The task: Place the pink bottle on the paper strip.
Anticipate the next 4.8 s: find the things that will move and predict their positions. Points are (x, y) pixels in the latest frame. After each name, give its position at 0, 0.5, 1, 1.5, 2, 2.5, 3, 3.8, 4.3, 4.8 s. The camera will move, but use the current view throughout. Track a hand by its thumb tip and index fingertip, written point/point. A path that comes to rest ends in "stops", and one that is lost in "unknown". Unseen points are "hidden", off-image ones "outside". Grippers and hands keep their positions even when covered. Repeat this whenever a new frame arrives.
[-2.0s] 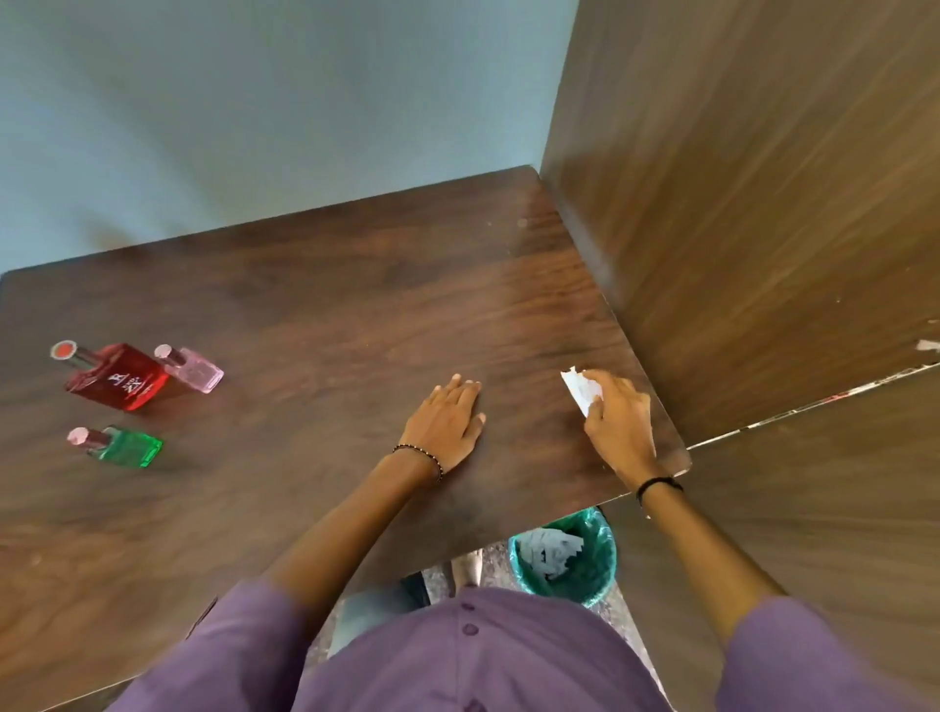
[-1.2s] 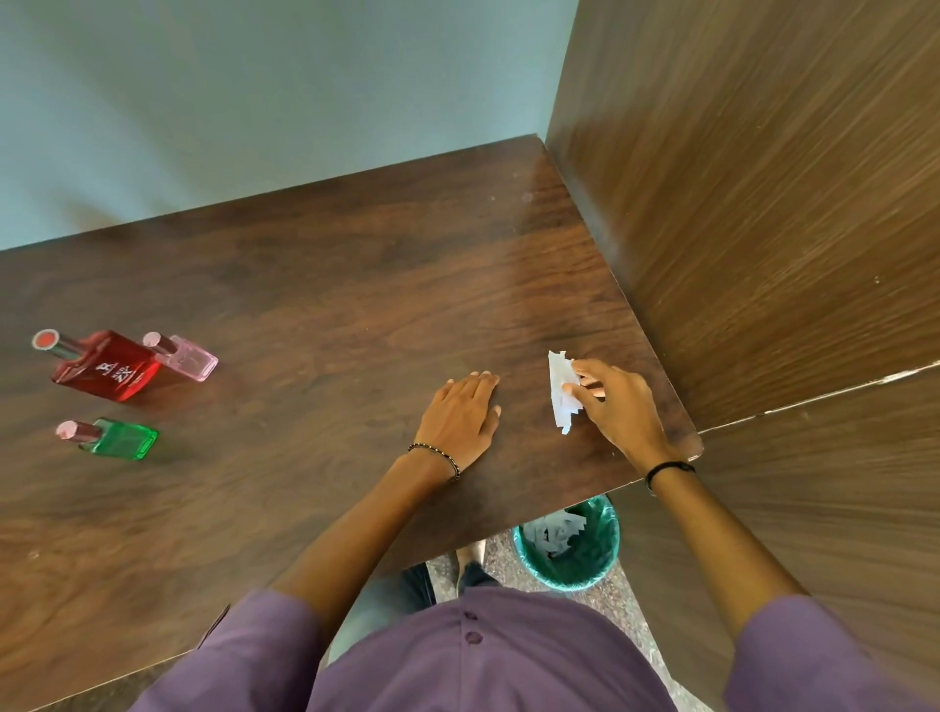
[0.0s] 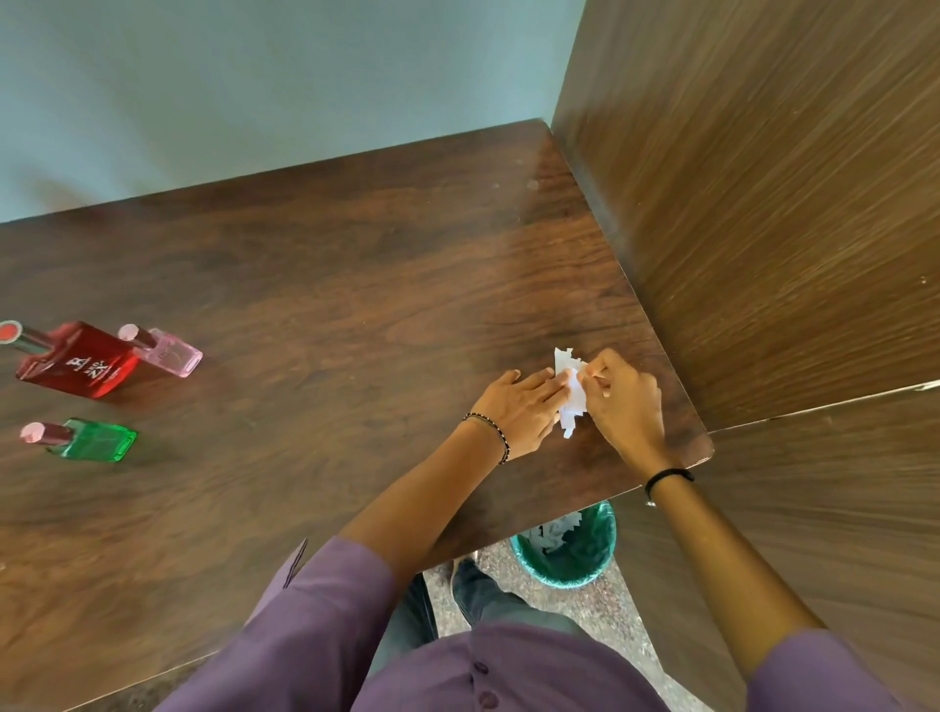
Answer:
pink perfume bottle: (167, 352) (167, 352) (167, 352) (167, 352) (167, 352) (199, 338) (345, 359) (361, 360) (346, 332) (351, 335)
white paper strip: hidden (594, 364) (533, 358) (390, 357) (277, 378) (282, 386) (316, 360) (297, 330) (313, 327) (325, 325)
left hand: (553, 410)/(568, 381) (556, 405)/(566, 381) (515, 361)/(529, 372) (383, 357)/(391, 353) (269, 379)/(276, 372) (273, 388)/(278, 378) (305, 345)/(318, 338) (274, 309)/(302, 323) (290, 302)/(316, 314) (300, 298)/(325, 310)
right hand: (584, 373)/(591, 381) (602, 368)/(606, 374) (545, 367)/(547, 369) (416, 372)/(405, 364) (232, 354)/(229, 329) (195, 354)/(204, 343) (331, 360)/(322, 365) (332, 364)/(309, 353) (329, 338)/(301, 298) (337, 341)/(320, 298)

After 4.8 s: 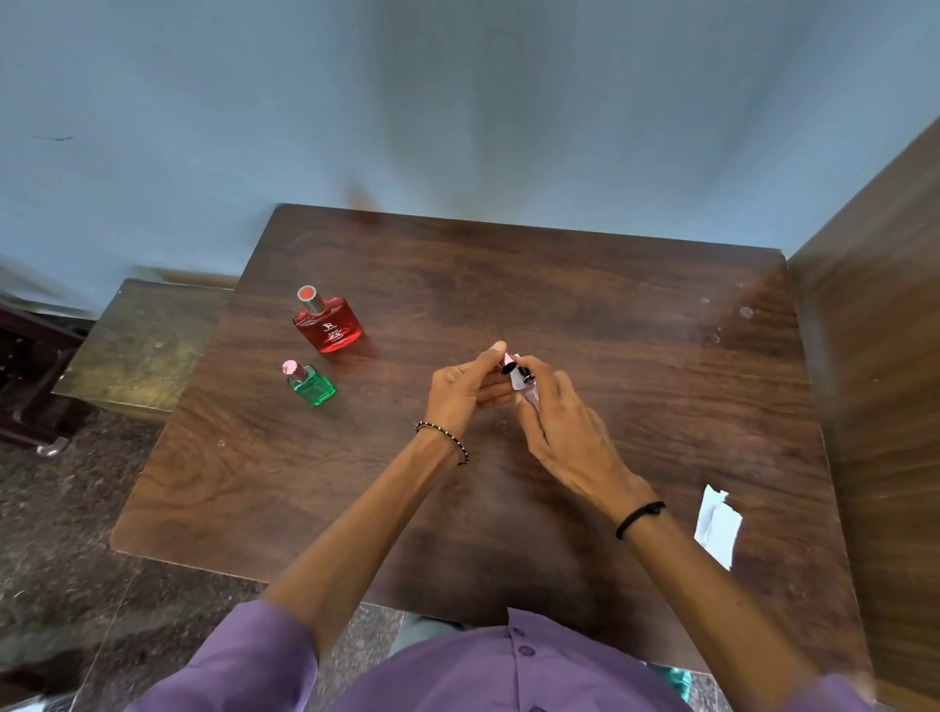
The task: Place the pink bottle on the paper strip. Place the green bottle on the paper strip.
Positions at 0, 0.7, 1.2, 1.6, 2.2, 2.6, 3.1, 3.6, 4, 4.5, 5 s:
pink perfume bottle: (532, 395) (562, 394) (530, 391) (537, 386) (549, 319) (526, 273) (512, 276) stops
white paper strip: (517, 379) (518, 375) (530, 357) (535, 350) (524, 331) (513, 309) stops
left hand: (507, 349)/(519, 364) (503, 353)/(515, 368) (512, 350)/(523, 369) (524, 342)/(530, 368) (514, 336)/(522, 327) (506, 312)/(482, 290) (506, 306)/(479, 283) (496, 316)/(476, 297) (516, 389)/(501, 365) (572, 453)/(574, 433) (602, 492)/(618, 477)
right hand: (519, 395)/(519, 353) (544, 398)/(560, 387) (521, 399)/(527, 385) (540, 391)/(542, 389) (543, 330)/(555, 321) (520, 286)/(532, 274) (512, 291)/(519, 273) (531, 313)/(533, 284) (570, 397)/(575, 372) (682, 528)/(704, 488) (642, 513)/(682, 467)

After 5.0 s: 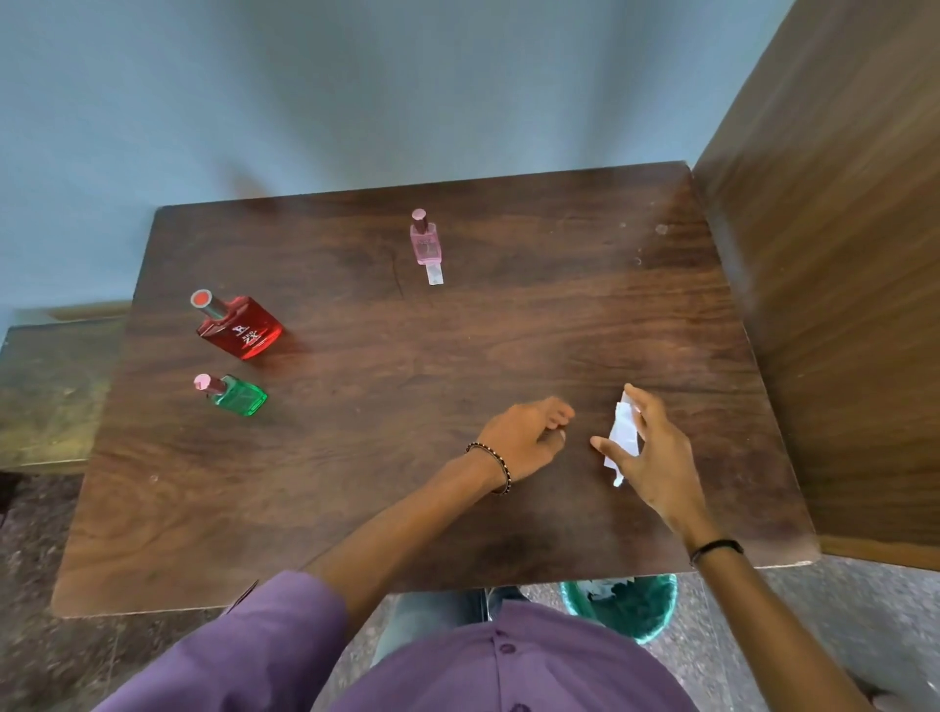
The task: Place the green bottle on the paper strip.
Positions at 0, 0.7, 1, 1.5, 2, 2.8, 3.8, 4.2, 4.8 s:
green perfume bottle: (238, 395) (238, 395) (238, 395) (238, 395) (238, 395) (238, 395) (234, 394) (236, 402) (233, 423)
white paper strip: hidden hidden hidden (658, 426) (649, 429) (516, 394) (354, 419) (359, 417) (366, 423)
left hand: (554, 433)/(567, 415) (593, 475)/(612, 419) (596, 463)/(619, 429) (600, 465)/(622, 436) (598, 463)/(618, 434) (516, 390)/(524, 400) (351, 417)/(334, 417) (356, 416)/(335, 419) (359, 420)/(334, 419)
right hand: (595, 444)/(625, 392) (629, 448)/(624, 412) (634, 435)/(629, 415) (648, 428)/(643, 426) (653, 423)/(650, 426) (532, 415)/(528, 405) (246, 416)/(223, 376) (243, 423)/(225, 386) (245, 438)/(240, 404)

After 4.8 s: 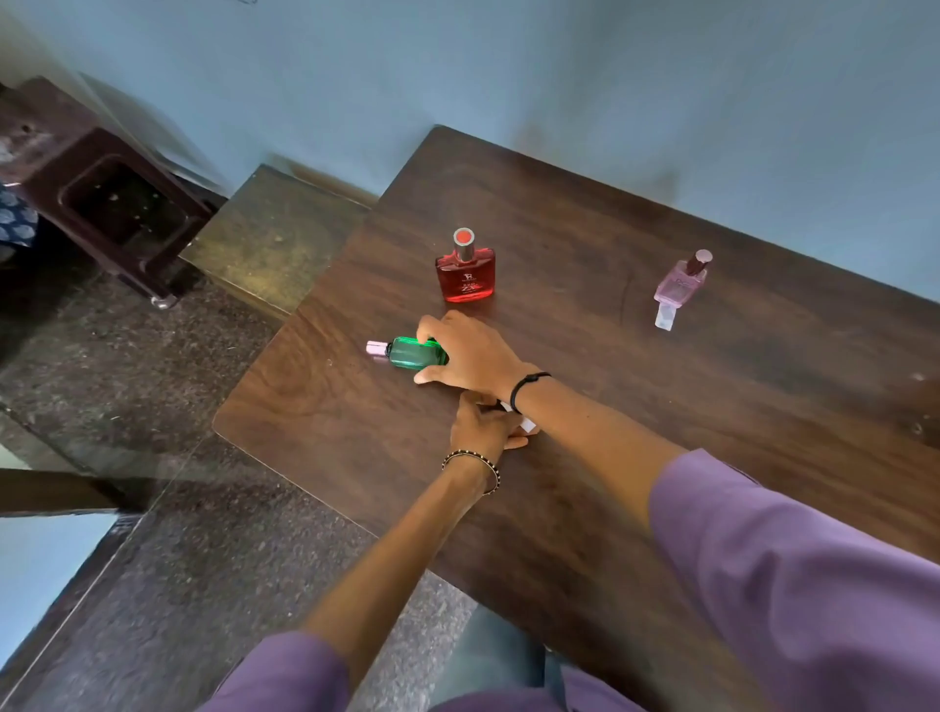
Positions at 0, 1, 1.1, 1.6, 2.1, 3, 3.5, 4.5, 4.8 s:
green perfume bottle: (414, 354) (661, 449) (663, 459) (683, 477) (723, 519) (724, 480) (763, 496) (764, 516) (762, 518)
white paper strip: (526, 424) (620, 417) (628, 425) (644, 428) (660, 431) (705, 446) (719, 437) (731, 464) (724, 469)
left hand: (522, 418)/(499, 402) (606, 410)/(633, 407) (624, 401)/(647, 412) (682, 409)/(676, 431) (668, 401)/(665, 418) (715, 405)/(719, 427) (712, 402)/(714, 422) (733, 425)/(739, 447) (737, 427)/(744, 449)
right hand: (419, 375)/(428, 341) (654, 445)/(631, 421) (654, 453)/(637, 431) (664, 458)/(657, 451) (697, 499)/(694, 426) (696, 463)/(713, 419) (735, 475)/(752, 433) (716, 500)/(755, 450) (713, 504)/(749, 454)

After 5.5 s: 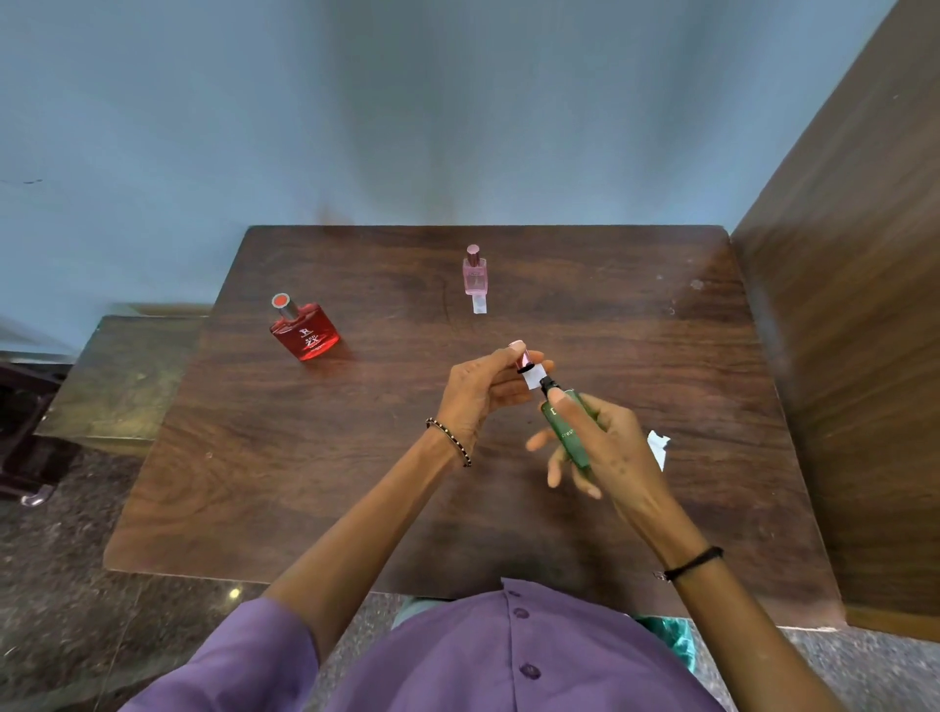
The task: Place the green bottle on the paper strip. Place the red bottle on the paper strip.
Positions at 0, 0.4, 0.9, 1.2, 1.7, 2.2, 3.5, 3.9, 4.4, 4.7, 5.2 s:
green perfume bottle: (568, 430) (566, 414) (563, 406) (563, 402) (567, 370) (548, 300) (537, 270) stops
white paper strip: (533, 377) hidden hidden hidden (533, 356) (534, 335) (539, 301) stops
left hand: (519, 348)/(540, 361) (534, 350)/(554, 365) (546, 358)/(557, 379) (544, 354)/(553, 374) (524, 350)/(536, 345) (527, 335)/(526, 330) (528, 296)/(515, 286) (515, 317)/(512, 310) (561, 416)/(566, 409) (589, 477)/(608, 436) (582, 483)/(608, 447)
right hand: (554, 391)/(541, 408) (533, 395)/(542, 404) (528, 395)/(532, 400) (528, 387)/(537, 393) (560, 356)/(551, 363) (545, 297)/(544, 289) (537, 277)/(534, 260) (564, 305)/(566, 276) (594, 428)/(595, 393) (631, 492)/(647, 434) (633, 513)/(644, 458)

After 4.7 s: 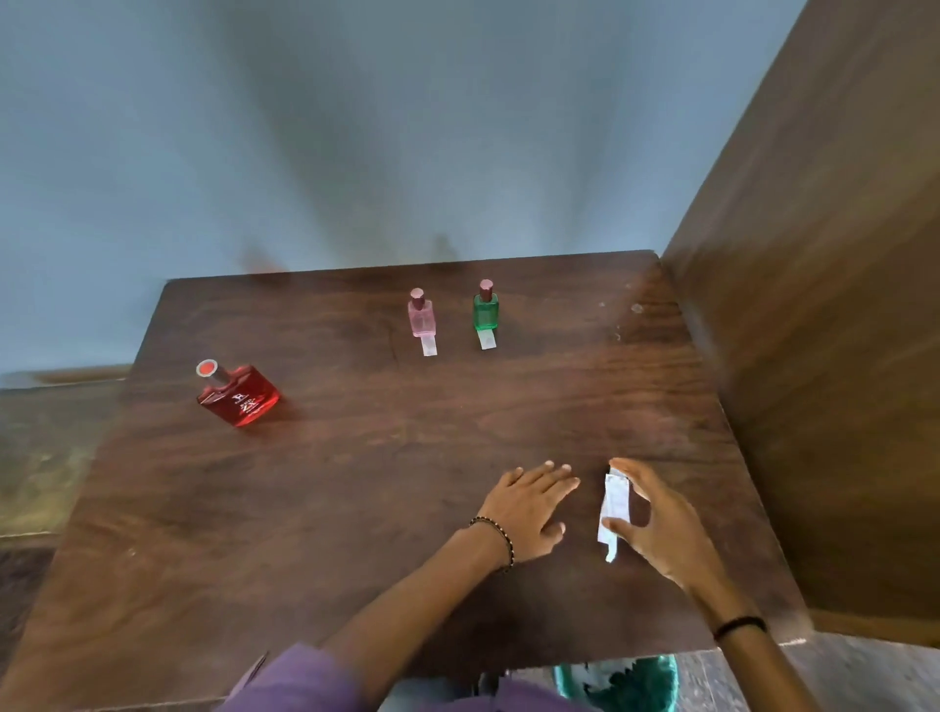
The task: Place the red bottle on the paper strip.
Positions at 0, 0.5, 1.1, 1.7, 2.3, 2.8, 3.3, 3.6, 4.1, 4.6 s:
white paper strip: hidden hidden hidden hidden hidden (648, 511) (647, 502) (646, 498) (659, 497) (597, 485)
left hand: (560, 521)/(574, 474) (554, 528)/(576, 485) (565, 531)/(593, 490) (590, 536)/(607, 506) (585, 539)/(607, 507) (588, 546)/(608, 509) (585, 538)/(607, 507) (589, 533)/(609, 506) (589, 538)/(611, 503) (584, 479)/(589, 503)
right hand: (603, 531)/(611, 467) (608, 553)/(611, 492) (615, 551)/(613, 495) (614, 552)/(616, 492) (627, 525)/(621, 497) (635, 505)/(632, 509) (634, 500)/(636, 502) (639, 503)/(640, 506) (653, 499)/(659, 505) (602, 491)/(600, 488)

